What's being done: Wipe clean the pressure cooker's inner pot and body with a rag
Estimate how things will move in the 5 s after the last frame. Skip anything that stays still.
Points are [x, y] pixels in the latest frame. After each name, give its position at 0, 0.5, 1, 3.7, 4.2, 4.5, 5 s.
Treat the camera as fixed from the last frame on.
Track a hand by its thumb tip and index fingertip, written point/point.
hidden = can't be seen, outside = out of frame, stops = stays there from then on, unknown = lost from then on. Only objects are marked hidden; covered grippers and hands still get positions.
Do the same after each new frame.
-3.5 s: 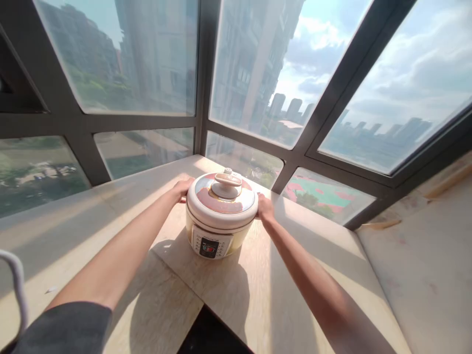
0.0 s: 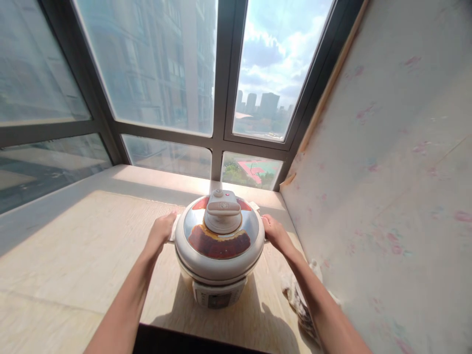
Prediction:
right hand: [263, 217]/[258, 225] [264, 219]/[257, 224] [261, 218]/[256, 223] [198, 219]/[209, 209] [198, 222]/[207, 210] [198, 212]/[207, 209] [198, 214]/[208, 209]

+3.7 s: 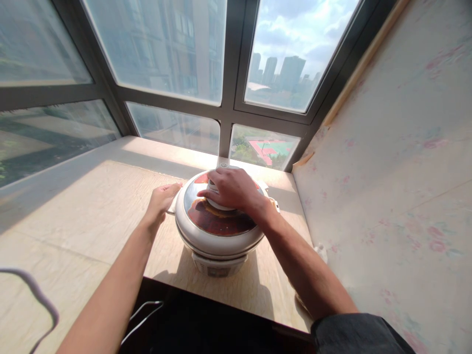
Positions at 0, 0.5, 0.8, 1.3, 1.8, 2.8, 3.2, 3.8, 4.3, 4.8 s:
round cooker lid with handle: [221, 210] [220, 211] [217, 210] [218, 208] [219, 212] [222, 207] [221, 208] [223, 206] [231, 181] [252, 144]
right hand: [198, 192]/[211, 184] [197, 196]/[209, 184] [198, 186]/[209, 183] [198, 188]/[210, 183] [205, 193]/[213, 177] [210, 190]/[218, 180] [208, 185]/[219, 177] [207, 181]/[221, 173] [213, 157]/[230, 161] [255, 123]/[264, 138]

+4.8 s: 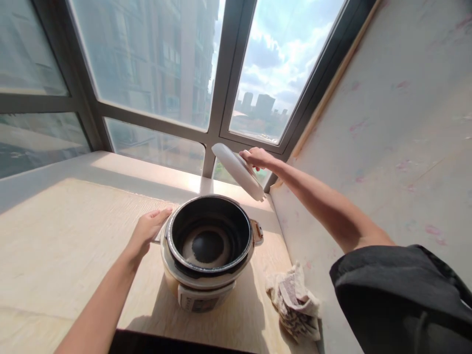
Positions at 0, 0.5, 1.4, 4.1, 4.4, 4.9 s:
cream pressure cooker body: [207, 277] [206, 276] [204, 283] [153, 248] stops
round cooker lid with handle: [238, 171] [246, 189] [245, 204] [256, 224] stops
black inner pot: [210, 235] [210, 235] [210, 235] [210, 235] [167, 234] [167, 231]
left hand: [178, 209]/[173, 218] [180, 207]/[173, 219] [175, 210]/[170, 220] [113, 213]/[108, 218] [119, 225]/[123, 226] [116, 220]/[118, 214]
right hand: [241, 154]/[249, 166] [249, 175]/[254, 179] [243, 193]/[249, 194] [212, 219]/[208, 213] [207, 221]/[205, 211] [207, 220]/[201, 212]

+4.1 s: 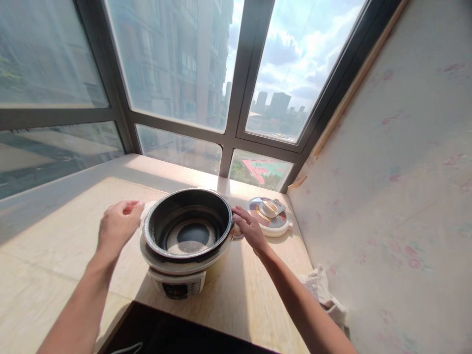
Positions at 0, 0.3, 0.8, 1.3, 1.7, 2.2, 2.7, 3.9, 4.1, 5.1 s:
black inner pot: [190, 225] [191, 226] [192, 223] [193, 206] [281, 202] [303, 266] [286, 294] [271, 285] stops
gray-white rag: [324, 296] [324, 296] [324, 296] [324, 296] [324, 296] [324, 296] [324, 296] [324, 296] [324, 296] [324, 330]
left hand: [147, 205]/[143, 209] [153, 215]/[154, 217] [150, 211]/[151, 206] [157, 191]/[153, 174] [269, 237]/[220, 174] [290, 280]/[259, 230] [272, 314]/[244, 258] [252, 302]/[234, 260] [251, 301]/[235, 261] [250, 298]/[234, 261]
right hand: [232, 215]/[227, 209] [227, 216]/[224, 207] [228, 215]/[222, 208] [245, 202]/[236, 186] [347, 215]/[342, 189] [353, 277]/[348, 257] [327, 304]/[326, 281] [306, 287]/[305, 271] [319, 285]/[318, 274] [318, 315]/[316, 303]

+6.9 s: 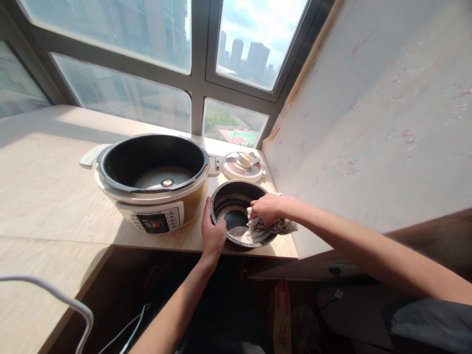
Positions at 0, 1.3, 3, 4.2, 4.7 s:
gray-white rag: [267, 224] hidden hidden [266, 212] [250, 234]

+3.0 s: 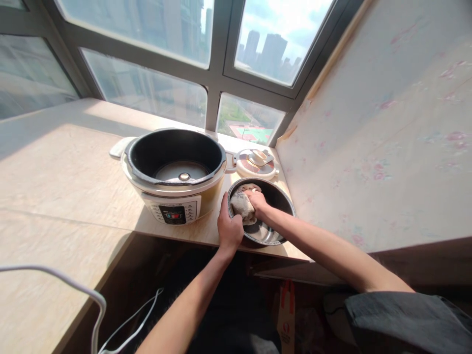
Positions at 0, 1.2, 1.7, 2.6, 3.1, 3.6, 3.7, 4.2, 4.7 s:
black inner pot: [261, 212] [259, 213] [264, 207] [269, 217] [269, 217] [267, 214] [268, 213] [271, 215] [268, 208]
gray-white rag: hidden [280, 211] [265, 233] [193, 235] [207, 247] [227, 232] [227, 231] [230, 235] [231, 234]
left hand: [238, 218]/[227, 192] [238, 215]/[228, 192] [235, 206]/[231, 194] [189, 238]/[207, 221] [213, 238]/[208, 227] [234, 232]/[225, 216] [234, 232]/[225, 217] [234, 229]/[230, 221] [236, 230]/[228, 221]

